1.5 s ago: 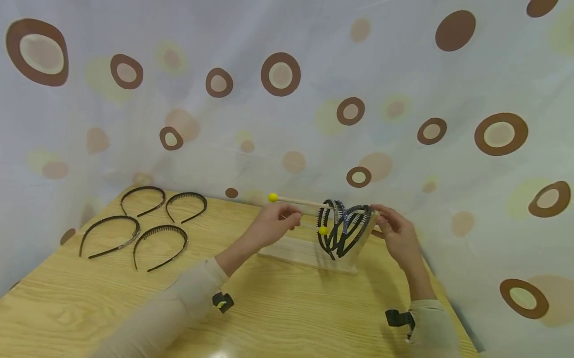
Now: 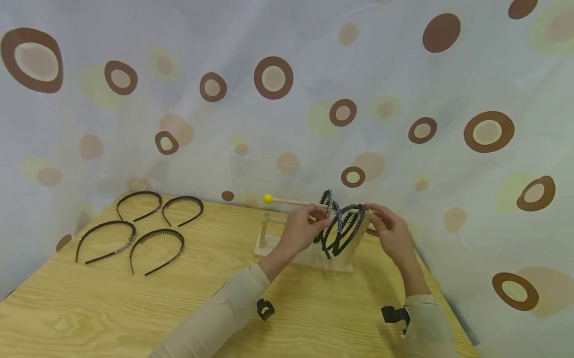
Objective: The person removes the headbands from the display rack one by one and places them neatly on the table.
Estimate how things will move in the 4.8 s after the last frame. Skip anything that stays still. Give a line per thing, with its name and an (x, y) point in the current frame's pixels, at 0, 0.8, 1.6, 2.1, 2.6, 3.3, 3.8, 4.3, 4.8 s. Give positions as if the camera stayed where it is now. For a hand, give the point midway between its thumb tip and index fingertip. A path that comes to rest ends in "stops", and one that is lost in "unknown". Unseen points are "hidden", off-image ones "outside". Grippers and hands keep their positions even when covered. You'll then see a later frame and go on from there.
black headband with silver rhinestones: (325, 215) (324, 200) (320, 184) (312, 173) (284, 157) (224, 165) (225, 192) (223, 209) (222, 214)
left hand: (334, 216) (321, 206) (313, 196) (305, 186) (278, 169) (220, 166) (217, 186) (216, 202) (215, 210)

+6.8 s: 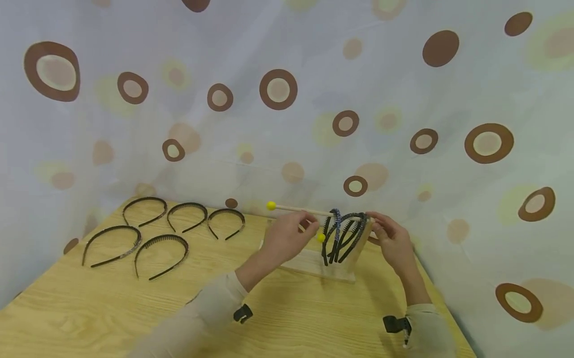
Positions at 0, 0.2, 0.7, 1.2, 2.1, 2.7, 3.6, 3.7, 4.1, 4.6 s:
black headband with blue rhinestones: (333, 234) (333, 234) (336, 226) (334, 222) (328, 211) (316, 190) (285, 170) (280, 170) (256, 167) (243, 179)
left hand: (324, 220) (337, 221) (345, 221) (342, 220) (327, 205) (314, 187) (275, 168) (269, 168) (246, 165) (231, 174)

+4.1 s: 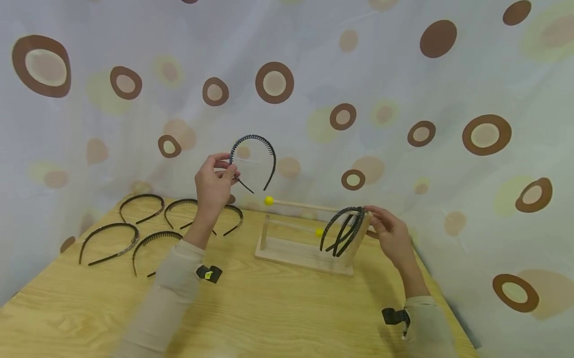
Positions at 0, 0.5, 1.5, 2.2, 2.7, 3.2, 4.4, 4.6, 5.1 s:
black headband with blue rhinestones: (253, 163) (240, 176) (207, 230) (211, 252) stops
left hand: (243, 162) (228, 170) (198, 215) (201, 237) (207, 235) (241, 228) (335, 220) stops

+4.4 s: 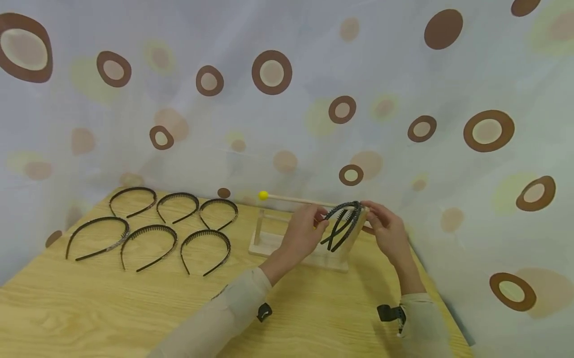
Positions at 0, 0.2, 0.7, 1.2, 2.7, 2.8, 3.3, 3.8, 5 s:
black headband with dark green trim: (337, 223) (337, 223) (336, 216) (330, 203) (275, 170) (269, 177) (259, 207) (257, 216) (266, 221)
wooden display rack with yellow knobs: (306, 230) (306, 230) (306, 230) (306, 230) (336, 234) stops
left hand: (333, 217) (334, 216) (333, 214) (327, 205) (267, 170) (263, 174) (254, 197) (249, 206) (343, 217)
right hand: (367, 207) (368, 207) (368, 207) (367, 207) (398, 208) stops

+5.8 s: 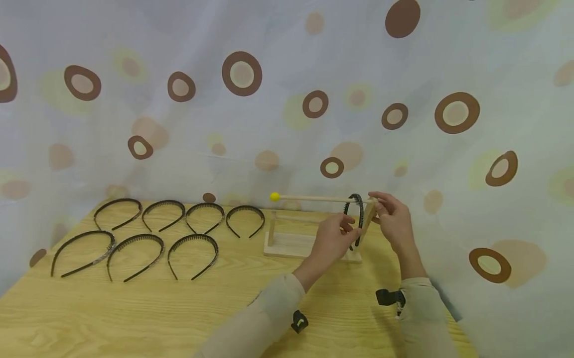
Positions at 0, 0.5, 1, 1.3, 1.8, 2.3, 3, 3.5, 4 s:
black toothed headband: (353, 218) (356, 218) (354, 216) (350, 211) (333, 185) (322, 160) (301, 157) (260, 214) (252, 243)
wooden display rack with yellow knobs: (318, 228) (318, 228) (318, 227) (318, 228) (314, 227) (312, 227) (333, 227) stops
left hand: (363, 224) (369, 228) (371, 224) (364, 221) (340, 202) (324, 182) (297, 179) (257, 227) (251, 246)
right hand: (376, 197) (376, 196) (376, 196) (375, 197) (372, 198) (369, 198) (391, 197) stops

